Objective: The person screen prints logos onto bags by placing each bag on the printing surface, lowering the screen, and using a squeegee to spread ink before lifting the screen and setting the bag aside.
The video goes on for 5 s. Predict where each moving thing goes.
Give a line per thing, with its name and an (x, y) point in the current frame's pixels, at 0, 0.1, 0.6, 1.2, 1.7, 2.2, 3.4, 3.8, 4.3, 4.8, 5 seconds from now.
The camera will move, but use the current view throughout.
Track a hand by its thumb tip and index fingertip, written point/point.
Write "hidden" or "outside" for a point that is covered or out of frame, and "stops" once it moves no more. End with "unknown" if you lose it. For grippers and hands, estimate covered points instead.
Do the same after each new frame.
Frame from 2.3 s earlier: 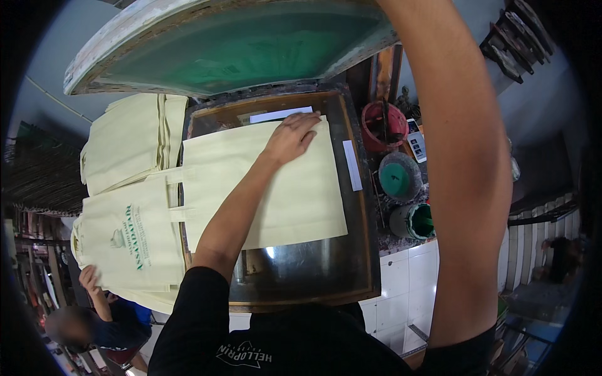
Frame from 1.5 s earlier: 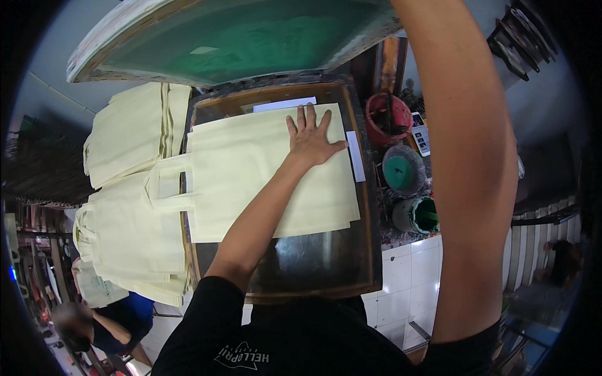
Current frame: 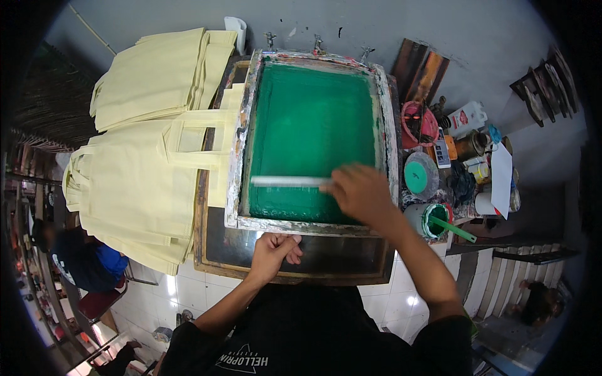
screen printing frame with green mesh: (313, 141) (315, 143) (316, 141) (316, 141) (316, 141) (319, 110) (331, 11) (340, 16) (343, 15) (315, 137) (316, 139)
metal squeegee: (310, 182) (313, 140) (314, 67) (307, 120) (299, 208) (319, 154) hidden hidden hidden (316, 192) (309, 213)
cream tote bag: hidden hidden hidden hidden hidden hidden (296, 149) (305, 148) (306, 146) (231, 135) (231, 135)
left hand: (297, 237)/(299, 244) (297, 237)/(299, 244) (294, 227)/(307, 224) (284, 120)/(281, 110) (273, 226)/(271, 195) (224, 207)/(167, 146) (363, 131)/(345, 96) (383, 139)/(364, 103) (387, 131)/(365, 94) (303, 237)/(308, 238) (303, 238)/(307, 243)
right hand: (325, 186)/(339, 182) (326, 148)/(339, 141) (322, 71)/(342, 67) (318, 128)/(343, 122) (322, 216)/(337, 207) (388, 176)/(391, 155) outside outside outside (342, 204)/(357, 200) (329, 223)/(339, 219)

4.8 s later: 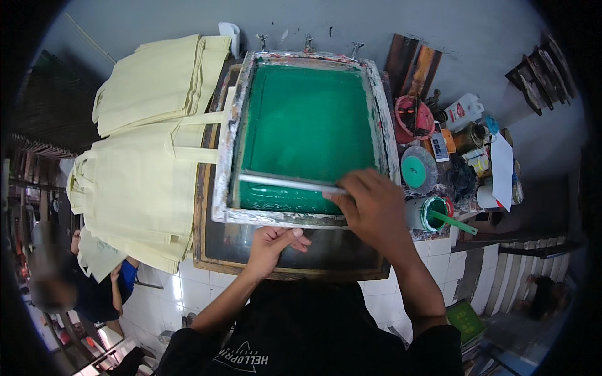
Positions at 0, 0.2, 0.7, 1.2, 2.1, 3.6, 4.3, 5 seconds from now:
screen printing frame with green mesh: (307, 134) (310, 138) (310, 143) (309, 136) (309, 136) (340, 9) (331, 7) (320, 13)
metal squeegee: (306, 185) (302, 208) (306, 82) (306, 85) (295, 206) hidden hidden hidden
cream tote bag: (224, 127) (224, 127) (224, 127) (224, 127) (224, 127) (146, 170) (102, 197) (102, 197)
cream tote bag: (136, 183) (136, 183) (136, 183) (136, 183) (136, 183) hidden (168, 183) (280, 154)
left hand: (297, 232)/(303, 233) (299, 234)/(304, 239) (291, 237)/(302, 234) (287, 142)/(289, 128) (269, 222)/(261, 190) (78, 162)/(70, 150) (189, 136)/(188, 133) (350, 139)/(335, 107)
right hand: (332, 196)/(346, 192) (323, 217)/(332, 213) (320, 88)/(331, 82) (311, 91)/(336, 86) (316, 213)/(331, 206) outside outside outside

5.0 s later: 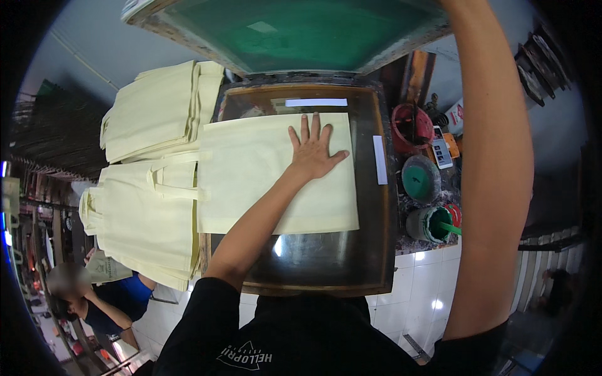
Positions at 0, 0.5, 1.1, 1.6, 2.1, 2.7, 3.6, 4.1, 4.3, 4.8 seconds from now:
screen printing frame with green mesh: (296, 33) (292, 36) (295, 52) (303, 159) (302, 155) (299, 160) (295, 162) (295, 162) (299, 160) (257, 85)
metal squeegee: hidden hidden hidden (302, 204) (299, 226) (291, 89) (289, 151) (292, 226) (298, 225) (259, 20)
cream tote bag: (279, 174) (298, 167) (303, 164) (221, 167) (221, 167) (221, 167) (221, 167) (221, 167) (221, 167) (295, 164)
left hand: (346, 154)/(329, 123) (372, 153)/(352, 115) (383, 131)/(359, 98) (306, 249)/(309, 256) (306, 252)/(307, 264) (290, 253)/(307, 250) (269, 155)/(264, 148) (268, 242)/(261, 215) (264, 250)/(232, 212) (232, 183)/(210, 164)
right hand: outside outside outside (321, 212)/(325, 204) (315, 229)/(326, 223) (304, 90)/(316, 83) (302, 158)/(326, 148) (316, 232)/(327, 225) (324, 234)/(327, 224) (317, 28)/(349, 24)

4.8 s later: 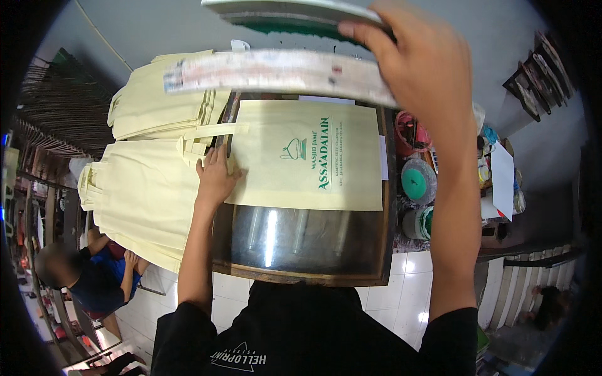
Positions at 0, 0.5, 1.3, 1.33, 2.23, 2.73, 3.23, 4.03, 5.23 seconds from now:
screen printing frame with green mesh: (287, 73) (325, 36) (339, 27) (341, 28) (319, 35) (313, 37) (313, 37) (315, 146) (309, 147)
metal squeegee: (310, 15) outside outside outside hidden hidden hidden (316, 198) (307, 87)
cream tote bag: (306, 155) (238, 159) (82, 231) (82, 231) (82, 231) hidden hidden hidden hidden
cream tote bag: (146, 197) (146, 197) (146, 193) (145, 192) (294, 171) (305, 164) (283, 159) (238, 150) (238, 150)
left hand: (242, 167)/(223, 147) (156, 158)/(153, 163) (207, 166)/(192, 140) (204, 165)/(191, 140) (366, 150)/(348, 117) (378, 152)/(362, 119) unknown
right hand: (356, 30)/(378, 31) outside outside outside outside outside outside (329, 201)/(329, 191) (318, 92)/(334, 87)

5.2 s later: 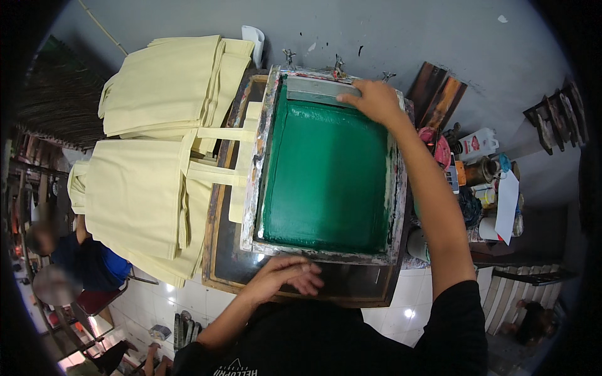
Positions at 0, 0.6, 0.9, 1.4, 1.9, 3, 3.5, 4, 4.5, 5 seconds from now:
screen printing frame with green mesh: (327, 167) (327, 167) (327, 167) (336, 173) (335, 63) (380, 31) (390, 30) (398, 30) (371, 27) (382, 34)
metal squeegee: (327, 91) (323, 140) (314, 214) (324, 244) hidden hidden hidden outside hidden hidden
cream tote bag: (243, 162) (243, 162) (243, 162) (243, 162) (316, 169) (65, 224) (65, 224) hidden hidden hidden
cream tote bag: (134, 197) (134, 197) (134, 197) (134, 197) (134, 197) (130, 196) (126, 205) (272, 168) (300, 171) (309, 168)
left hand: (304, 265)/(315, 263) (303, 139)/(297, 130) (290, 216)/(286, 207) (275, 255)/(240, 219) (252, 185)/(227, 158) (192, 162)/(179, 136) (156, 162)/(157, 151) (336, 142)/(348, 131) (368, 137)/(379, 124) (385, 133)/(387, 114)
right hand: (340, 99)/(356, 93) (334, 150)/(359, 144) (325, 221)/(351, 213) (353, 251)/(358, 239) (458, 42)/(468, 38) outside unknown

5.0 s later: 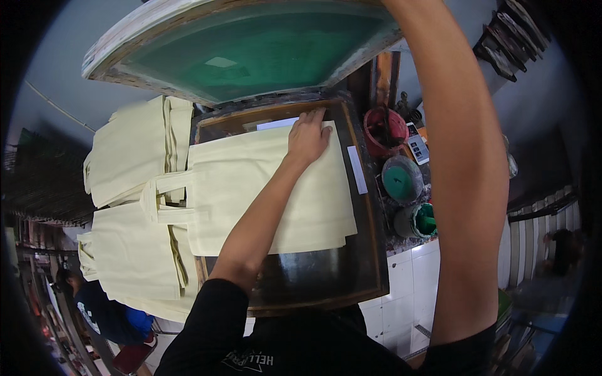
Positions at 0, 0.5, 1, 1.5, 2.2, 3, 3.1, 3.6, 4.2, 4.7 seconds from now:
screen printing frame with green mesh: (259, 52) (256, 58) (256, 63) (255, 85) (284, 178) (280, 183) (280, 183) (280, 183) (280, 183) (242, 144)
metal squeegee: hidden hidden hidden hidden (285, 232) (269, 117) (259, 127) (268, 176) (289, 246) (221, 107)
cream tote bag: (273, 188) (281, 190) (282, 189) (283, 187) (204, 199) (204, 199) (204, 199) (204, 199) (204, 199) (275, 210)
left hand: (327, 131)/(324, 113) (348, 162)/(331, 130) unknown
right hand: outside outside outside (263, 12)/(296, 15) (297, 234)/(312, 223) (271, 127)/(294, 110) (270, 134)/(293, 116) (279, 183)/(304, 165) (310, 250)/(313, 244) (296, 125)/(298, 105)

